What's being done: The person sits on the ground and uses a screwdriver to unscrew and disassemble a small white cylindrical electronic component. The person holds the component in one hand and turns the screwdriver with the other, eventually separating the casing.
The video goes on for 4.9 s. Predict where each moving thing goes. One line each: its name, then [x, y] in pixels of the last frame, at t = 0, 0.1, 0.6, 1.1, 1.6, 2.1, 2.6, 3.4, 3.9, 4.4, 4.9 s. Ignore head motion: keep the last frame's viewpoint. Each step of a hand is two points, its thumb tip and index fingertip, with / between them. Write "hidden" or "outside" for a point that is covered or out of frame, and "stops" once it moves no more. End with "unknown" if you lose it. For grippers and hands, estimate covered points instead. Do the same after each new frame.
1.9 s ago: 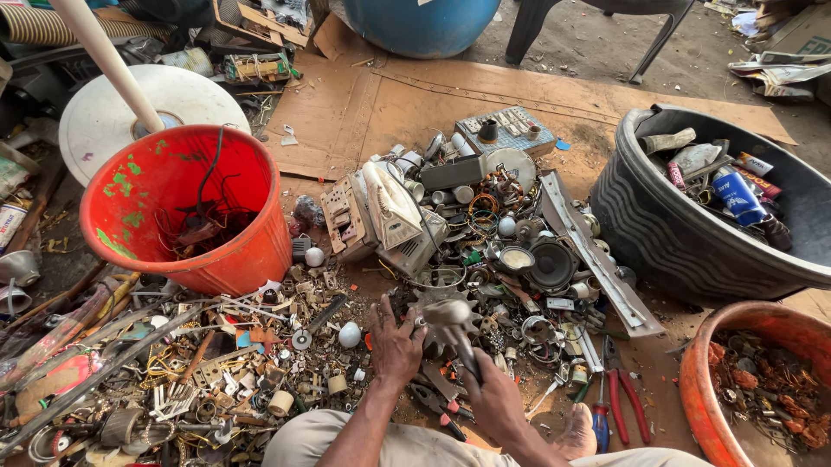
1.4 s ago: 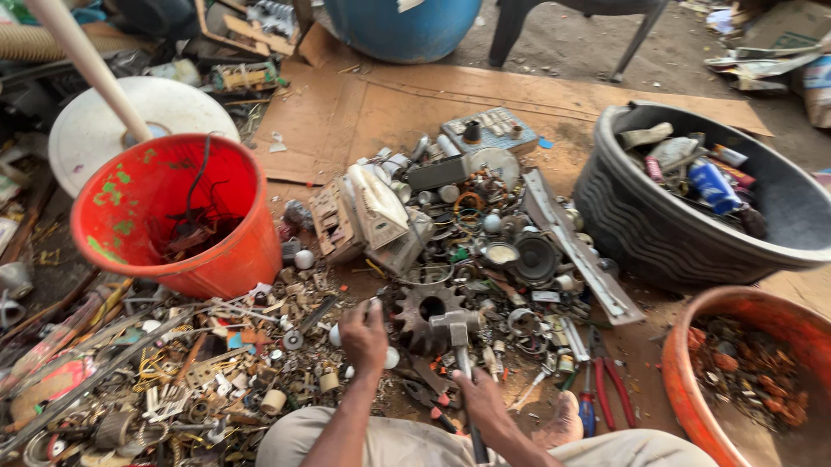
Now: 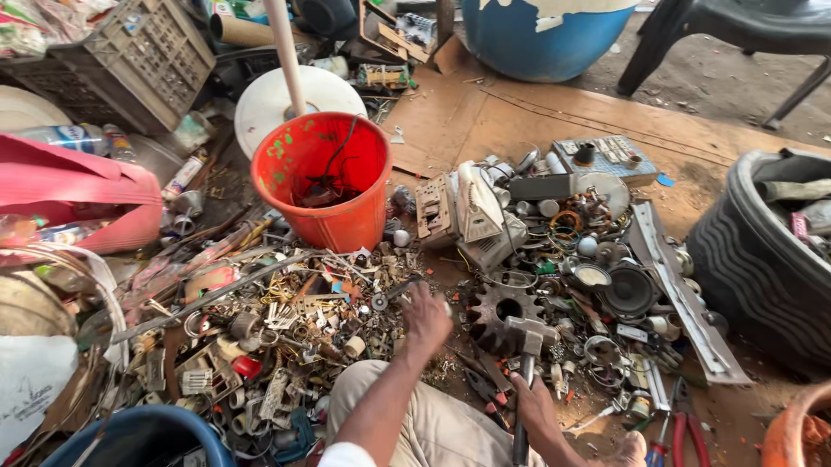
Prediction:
metal hammer: [527, 367] [527, 368] [529, 357] [534, 358] [532, 350] [535, 335] [533, 335] [539, 359] stops
white cylindrical component: [601, 352] [601, 352] [601, 352] [601, 352] [601, 352] [616, 329] [522, 346] [516, 375] [509, 366] [496, 362] [465, 348]
left hand: [440, 312]/[432, 299] [436, 322]/[427, 310] [329, 254]/[327, 244] [544, 314]/[537, 294] [631, 305]/[621, 282] [614, 319]/[612, 312] [528, 342]/[539, 343] [505, 365]/[512, 358] [501, 359]/[504, 347] [483, 330]/[510, 344] [446, 322]/[462, 325]
right hand: [515, 376]/[516, 384] [514, 377]/[515, 384] [517, 366]/[517, 372] [522, 369]/[523, 373] [514, 380]/[519, 371] [511, 375]/[523, 369] [510, 373]/[517, 362] [500, 395]/[539, 373] [502, 386]/[526, 386] [607, 407]/[601, 390] [615, 357]/[613, 364]

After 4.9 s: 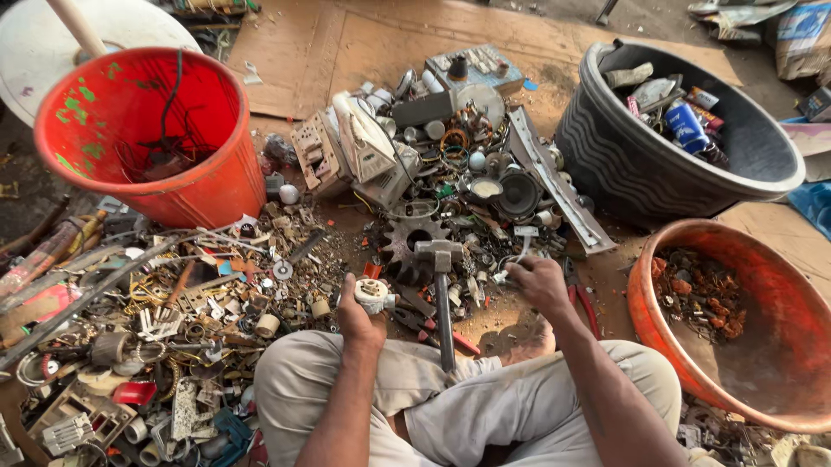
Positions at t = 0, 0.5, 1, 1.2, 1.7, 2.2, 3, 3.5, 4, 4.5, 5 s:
white cylindrical component: [373, 296] [352, 298] [339, 301] [348, 305] [348, 299] [343, 298] [353, 299] [355, 293] [362, 294] [368, 290] [371, 287]
red and black pliers: [431, 330] [431, 330] [418, 324] [412, 321] [414, 323] [423, 322] [417, 351] [406, 339] stops
left hand: [346, 277]/[364, 275] [324, 285]/[341, 283] [303, 289]/[321, 285] [319, 290]/[334, 285] [319, 285]/[342, 284] [318, 281]/[343, 278] [334, 278]/[355, 278] [333, 276]/[352, 272] [342, 271]/[364, 271] [351, 266]/[371, 267] [353, 265]/[373, 265]
right hand: [508, 264]/[507, 270] [473, 260]/[465, 263] [427, 325]/[427, 319] [425, 326]/[428, 326] [420, 336]/[434, 340] [438, 348]/[426, 332] [432, 380]/[411, 359] [422, 357]/[420, 341] [552, 259]/[552, 259] [561, 308]/[564, 317] [549, 304]/[555, 313]

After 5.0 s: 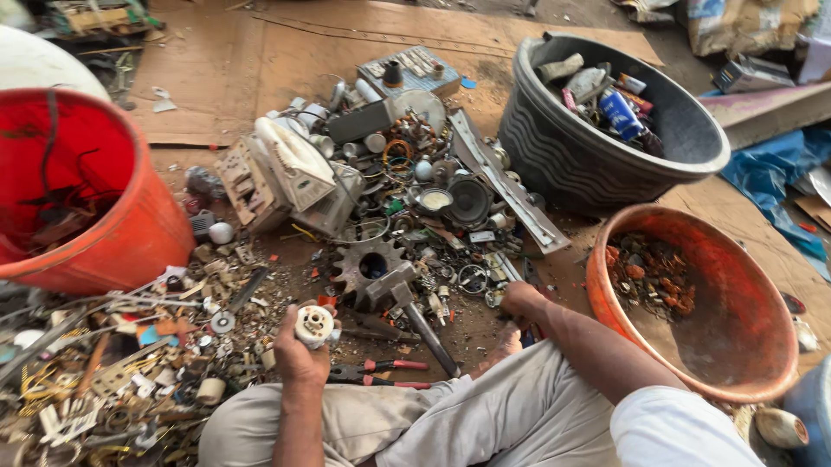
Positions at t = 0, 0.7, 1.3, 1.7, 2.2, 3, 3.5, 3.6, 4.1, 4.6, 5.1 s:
white cylindrical component: [314, 324] [330, 321] [333, 332] [335, 328] [336, 329] [341, 326] stops
green-handled screwdriver: hidden [480, 292] [366, 359] [362, 360] [363, 360] [365, 358] [368, 356] [372, 356] stops
left hand: [288, 307]/[312, 302] [304, 302]/[328, 298] [314, 313]/[335, 309] [315, 311]/[333, 307] [318, 313]/[335, 308] [329, 316]/[338, 306] [332, 316]/[338, 305] stops
right hand: [504, 304]/[511, 312] [474, 283]/[469, 285] [370, 364]/[366, 365] [363, 368]/[361, 370] [362, 369]/[361, 367] [364, 365]/[363, 364] [366, 365]/[369, 359] [368, 363]/[375, 354] [373, 364]/[377, 355] [373, 364]/[381, 350] [373, 359]/[378, 344]

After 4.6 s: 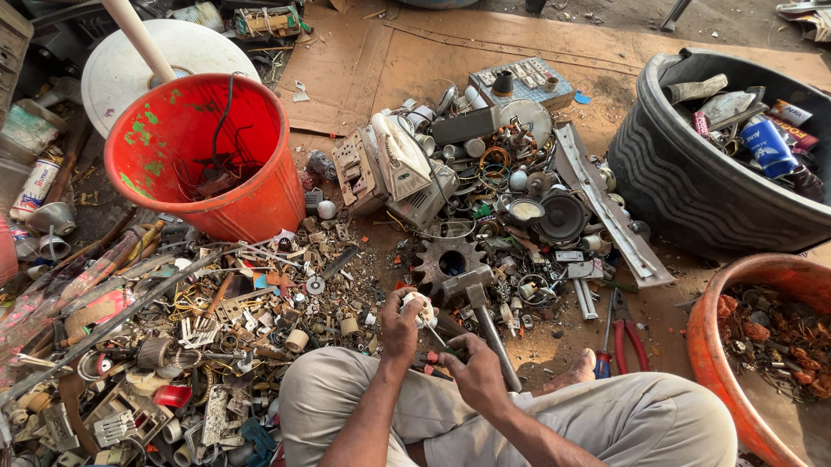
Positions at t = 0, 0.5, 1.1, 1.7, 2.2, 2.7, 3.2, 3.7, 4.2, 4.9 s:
white cylindrical component: [418, 309] [419, 308] [418, 307] [417, 308] [419, 307] [420, 308] [422, 310] [423, 308] [421, 308] [437, 322]
green-handled screwdriver: [444, 345] [446, 344] [443, 348] [446, 360] [446, 344] [450, 348] [448, 346] [449, 347] [452, 343] [461, 341]
left hand: [417, 300]/[418, 291] [417, 300]/[419, 293] [418, 298]/[416, 290] [415, 298]/[415, 288] [418, 299]/[417, 290] [420, 299]/[418, 290] [421, 302]/[421, 293] [423, 301]/[422, 292] [423, 299]/[421, 291] [439, 315]/[434, 306]
right hand: [442, 356]/[451, 345] [442, 351]/[449, 338] [440, 354]/[445, 351] [444, 347]/[432, 358] [444, 350]/[449, 342] [445, 354]/[456, 349] [441, 353]/[449, 355] [440, 356]/[452, 349] [447, 357]/[458, 345] [453, 336]/[450, 335]

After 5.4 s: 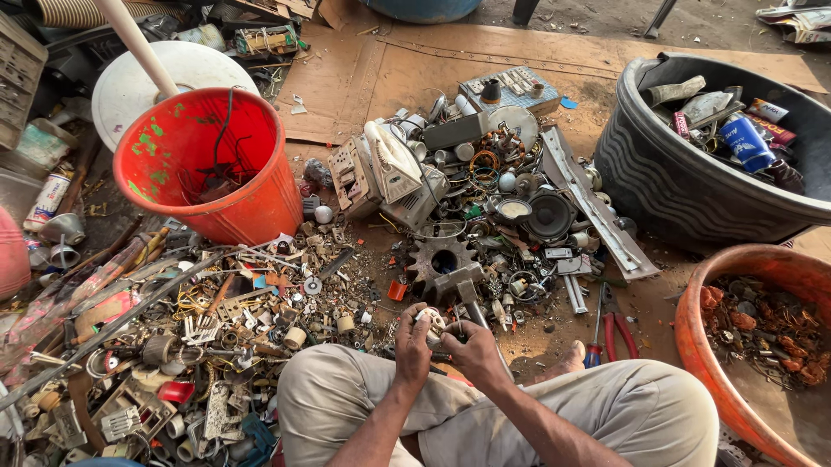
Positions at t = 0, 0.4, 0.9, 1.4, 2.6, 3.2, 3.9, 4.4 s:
white cylindrical component: [430, 322] [430, 327] [431, 331] [432, 336] [428, 332] [432, 336] [440, 328] [417, 333]
green-handled screwdriver: [453, 330] [454, 330] [454, 329] [450, 331] [468, 314] hidden hidden [441, 352]
left hand: [423, 315]/[428, 306] [421, 318]/[426, 311] [420, 320]/[425, 315] [419, 322]/[423, 317] [421, 321]/[421, 312] [394, 321]/[421, 318] [416, 318]/[428, 308] [404, 309]/[414, 310]
right hand: [442, 335]/[441, 338] [442, 339]/[442, 339] [440, 340]/[437, 340] [441, 343]/[439, 343] [457, 325]/[467, 306] [437, 360]/[433, 315] [432, 352]/[444, 310] [449, 360]/[442, 348]

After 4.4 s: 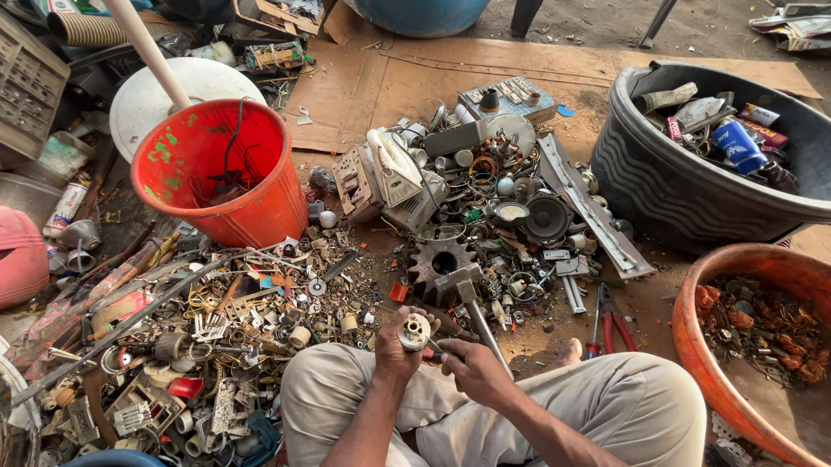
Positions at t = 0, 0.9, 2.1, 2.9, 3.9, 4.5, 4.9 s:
green-handled screwdriver: [438, 350] [446, 336] [448, 350] [448, 346] [455, 341] stops
left hand: [402, 308]/[411, 310] [412, 313]/[423, 315] [423, 316]/[429, 317] [426, 317]/[432, 321] [425, 316]/[435, 319] [422, 312]/[429, 314] [421, 312]/[429, 313]
right hand: [445, 358]/[439, 346] [442, 344]/[438, 331] [445, 352]/[441, 348] [455, 354]/[451, 351] [453, 349]/[462, 337] stops

